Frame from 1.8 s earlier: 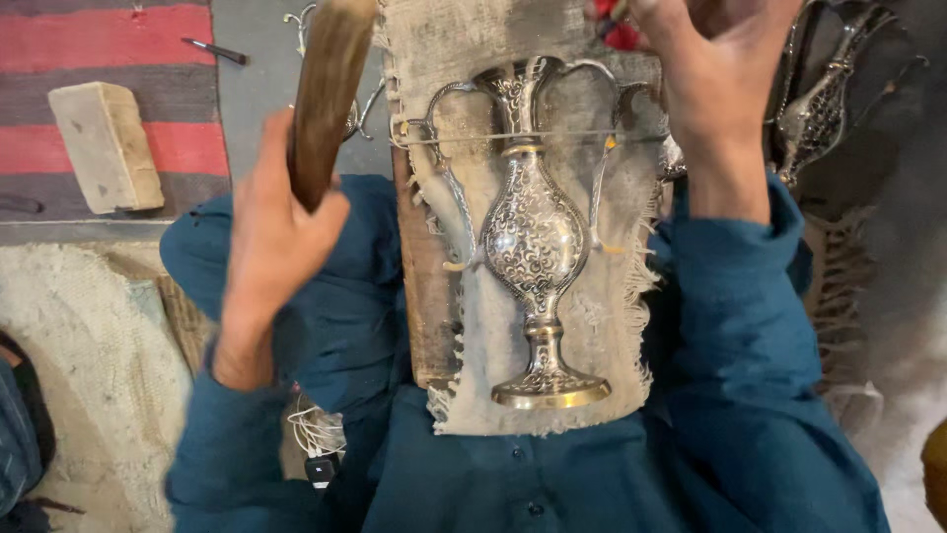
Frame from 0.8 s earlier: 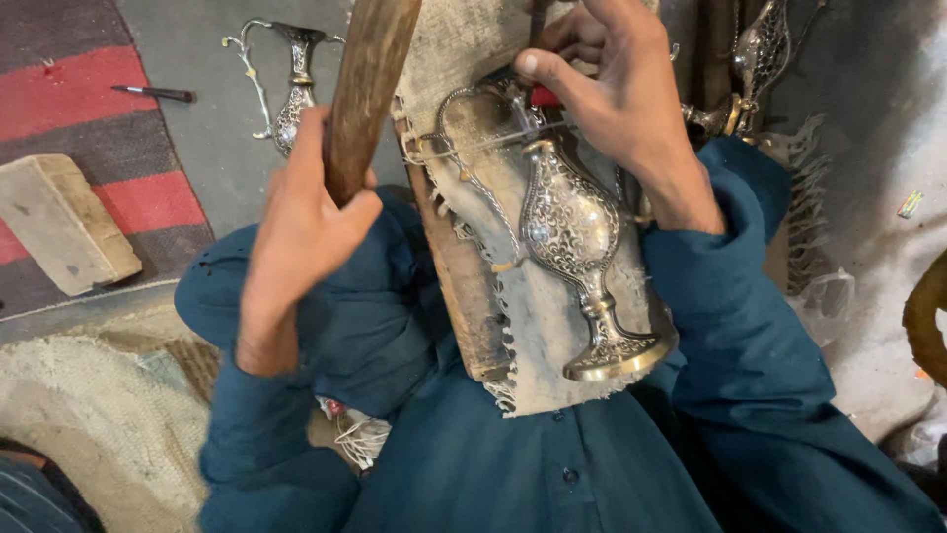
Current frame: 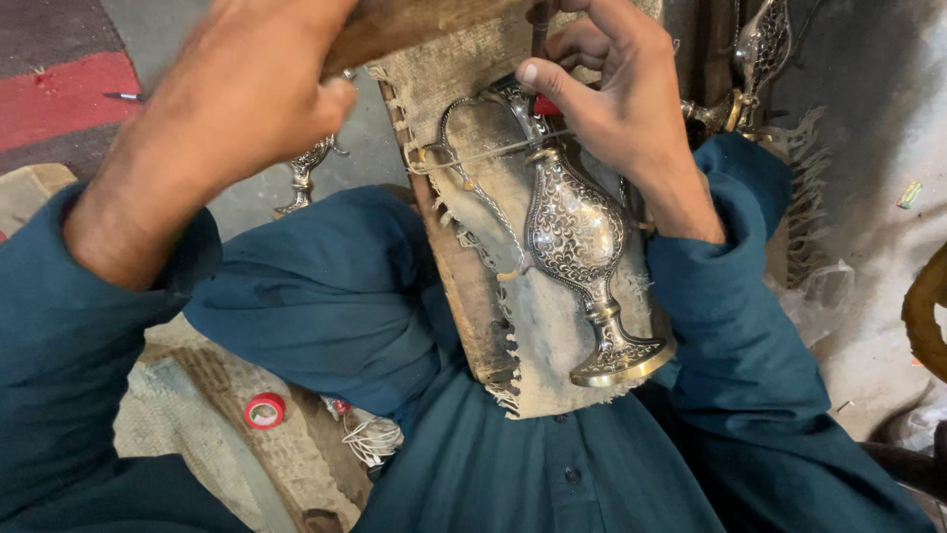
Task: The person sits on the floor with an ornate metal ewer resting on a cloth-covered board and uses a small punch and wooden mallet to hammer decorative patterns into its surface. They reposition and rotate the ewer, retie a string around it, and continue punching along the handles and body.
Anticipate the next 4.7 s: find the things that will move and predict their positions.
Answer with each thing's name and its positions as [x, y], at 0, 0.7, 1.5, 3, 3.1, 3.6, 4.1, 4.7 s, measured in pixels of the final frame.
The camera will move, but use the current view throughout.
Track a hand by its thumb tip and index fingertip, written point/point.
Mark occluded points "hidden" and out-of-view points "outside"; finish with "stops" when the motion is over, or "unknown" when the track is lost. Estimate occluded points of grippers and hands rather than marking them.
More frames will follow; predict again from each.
wooden mallet stick: [407, 22] outside outside outside outside outside outside outside
small metal punch: [539, 41] outside outside outside outside outside outside outside
left hand: [338, 78]/[343, 1] [347, 9]/outside outside outside outside [310, 37]/outside outside outside
right hand: [526, 74]/[544, 20] [530, 27]/outside [603, 0]/outside outside outside outside outside outside

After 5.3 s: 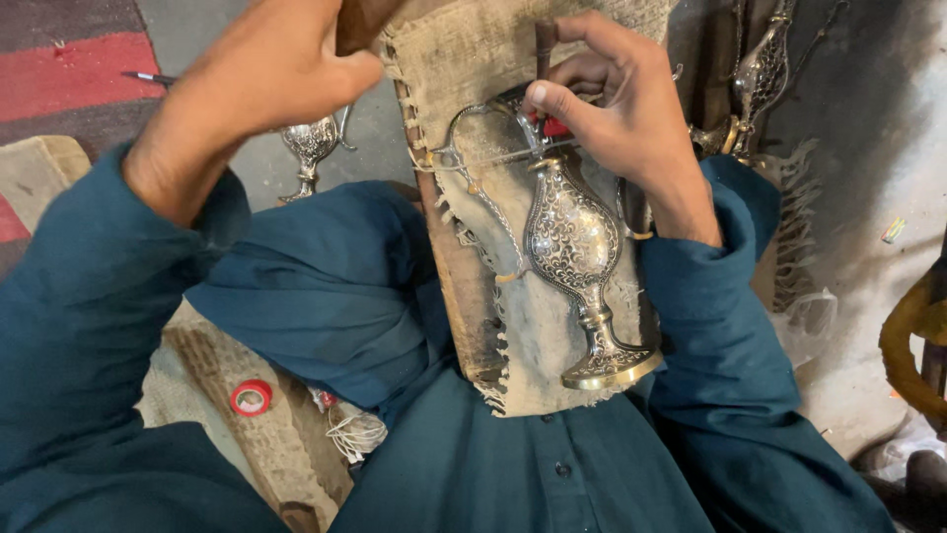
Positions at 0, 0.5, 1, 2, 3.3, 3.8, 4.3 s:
wooden mallet stick: [367, 18] [381, 12] [401, 8] [407, 275] [405, 345] stops
small metal punch: [543, 59] [537, 61] [540, 61] [678, 196] hidden hidden hidden
engraved silver two-handled ewer: [571, 235] [571, 235] [571, 235] [571, 235] [588, 244] [827, 169] [675, 121]
thin tie string: [528, 152] [528, 152] [528, 152] [528, 152] [560, 97] [543, 153] [543, 153]
left hand: [358, 67]/outside [358, 61]/outside [360, 73]/outside [397, 343]/[399, 292] [478, 79]/[468, 66] [260, 96]/[262, 67] [269, 148]/[268, 126]
right hand: [537, 95]/[545, 43] [534, 95]/[537, 41] [531, 93]/[538, 42] [686, 192]/[671, 192] [544, 281]/[522, 232] [784, 147]/[814, 95] [619, 98]/[638, 45]

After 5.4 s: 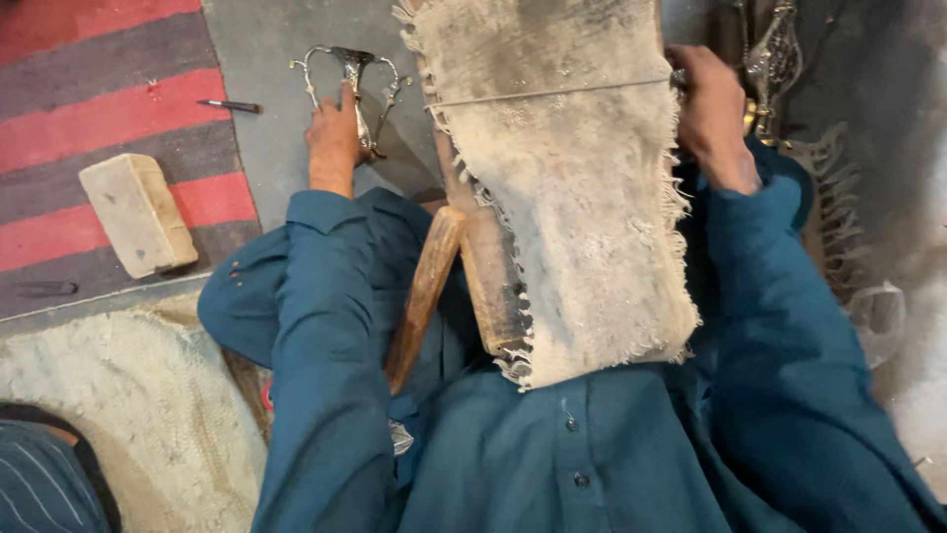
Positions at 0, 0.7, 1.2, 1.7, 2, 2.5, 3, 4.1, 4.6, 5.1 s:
engraved silver two-handled ewer: [355, 130] [371, 101] [272, 59] [578, 270] [591, 253] [584, 174] [575, 167] [584, 176] stops
thin tie string: [547, 92] [547, 92] [547, 92] [547, 92] [547, 92] [547, 92] [558, 75] [558, 113] [559, 111] [561, 105]
left hand: [377, 152]/[345, 70] [401, 136]/[382, 83] [301, 100]/outside [594, 311]/[602, 202] [617, 297]/[605, 204] [641, 186]/[579, 144] [545, 22]/[549, 4] [535, 135]/[536, 125] [527, 140]/[538, 124] [512, 146]/[521, 111]
right hand: [669, 78]/[665, 51] [656, 145]/[653, 135] [695, 86]/[697, 58] [649, 35]/[634, 27] [724, 10]/[714, 19] [719, 139]/[698, 115] [622, 163]/[602, 147] [611, 65]/[623, 30] [619, 69]/[607, 53] [647, 77]/[653, 59]

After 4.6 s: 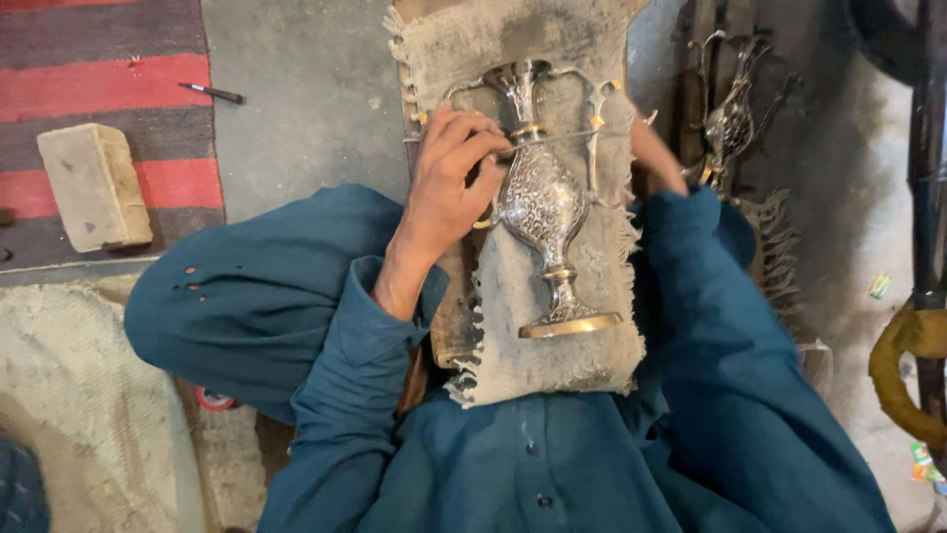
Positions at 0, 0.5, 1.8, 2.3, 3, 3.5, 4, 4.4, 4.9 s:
wooden mallet stick: [416, 378] [416, 378] [317, 72] outside outside outside outside outside outside
thin tie string: [525, 141] [528, 132] [509, 121] stops
left hand: [491, 162]/[503, 149] [476, 166]/[486, 134] [359, 171]/[339, 117] [360, 57]/outside [362, 26]/outside [364, 6]/outside [366, 13]/outside [358, 4]/outside outside
right hand: [589, 113]/[580, 98] [614, 123]/[622, 108] [521, 67]/[529, 38] [511, 64]/[525, 16] [511, 61]/[520, 9] [512, 60]/[520, 12] [515, 58]/[526, 14] [517, 54]/[526, 7] [515, 58]/[526, 16]

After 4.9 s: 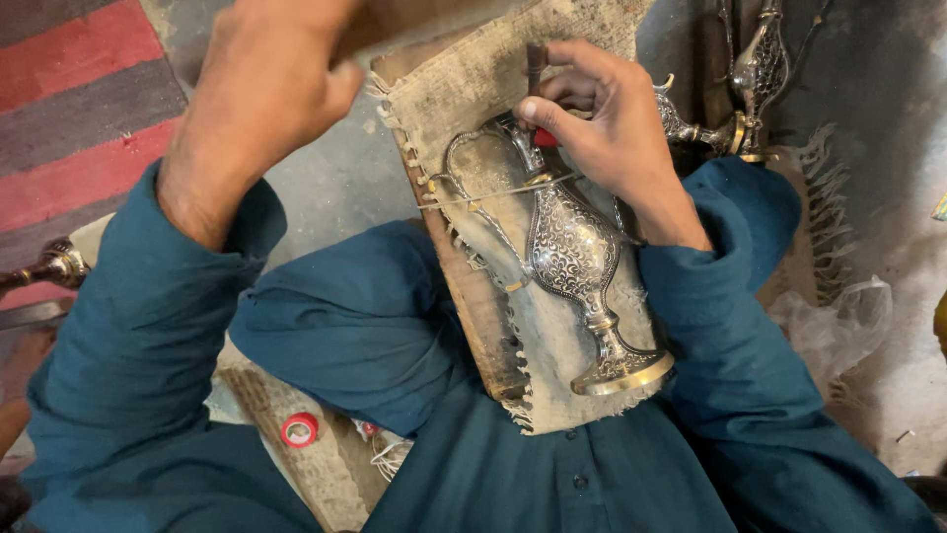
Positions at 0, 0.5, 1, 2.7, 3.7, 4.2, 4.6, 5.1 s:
wooden mallet stick: [392, 18] [340, 113] [358, 218] [396, 183] [394, 164] [370, 182] [388, 204] [386, 179]
small metal punch: [534, 80] [595, 35] [488, 81] [500, 98] [488, 80] [489, 84] [510, 71] [509, 83]
left hand: [362, 68]/outside [352, 197]/[328, 126] [445, 280]/[401, 237] [395, 216]/[362, 167] [391, 211]/[361, 155] [387, 207]/[332, 159] [433, 228]/[377, 195] [400, 201]/[354, 147]
right hand: [526, 109]/[529, 61] [585, 64]/[584, 20] [508, 100]/[488, 68] [511, 103]/[518, 85] [515, 87]/[509, 79] [516, 93]/[501, 75] [531, 85]/[534, 77] [531, 97]/[522, 82]

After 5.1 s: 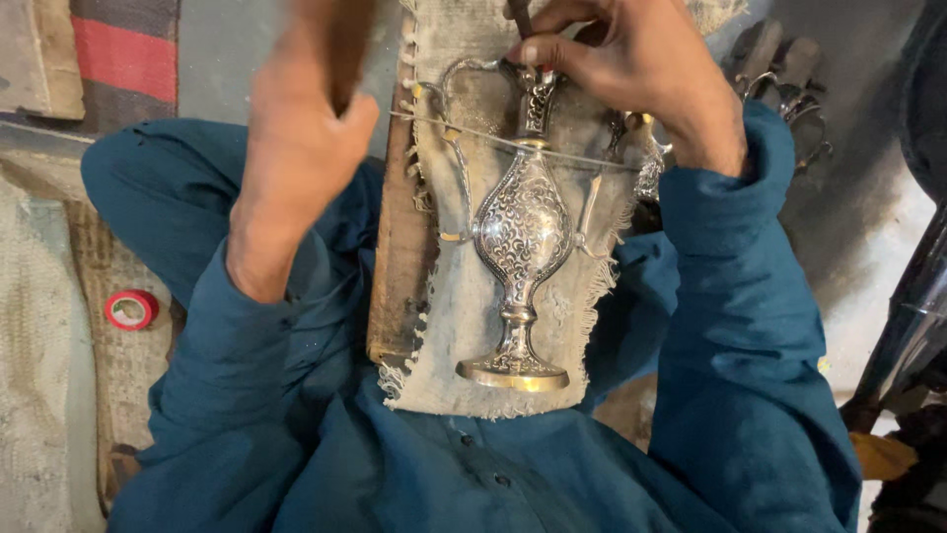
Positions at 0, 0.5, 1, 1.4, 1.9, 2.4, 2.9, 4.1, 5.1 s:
wooden mallet stick: [346, 47] [355, 42] [378, 25] [370, 19] [393, 23] [335, 68] [384, 10] outside [346, 49]
small metal punch: [524, 27] [530, 26] [530, 23] [530, 20] [530, 23] [555, 23] [548, 30] [548, 23] [562, 32]
left hand: [352, 88]/outside [361, 79]/[343, 4] [349, 71]/outside [346, 71]/outside [339, 73]/outside [394, 141]/[349, 30] [360, 56]/outside [343, 47]/outside [377, 120]/[349, 49]
right hand: [539, 55]/[537, 34] [540, 47]/[545, 36] [537, 45]/[549, 37] [541, 44]/[551, 33] [542, 51]/[552, 30] [564, 52]/[569, 31] [558, 59]/[562, 49] [553, 50]/[567, 16] [566, 62]/[577, 24]

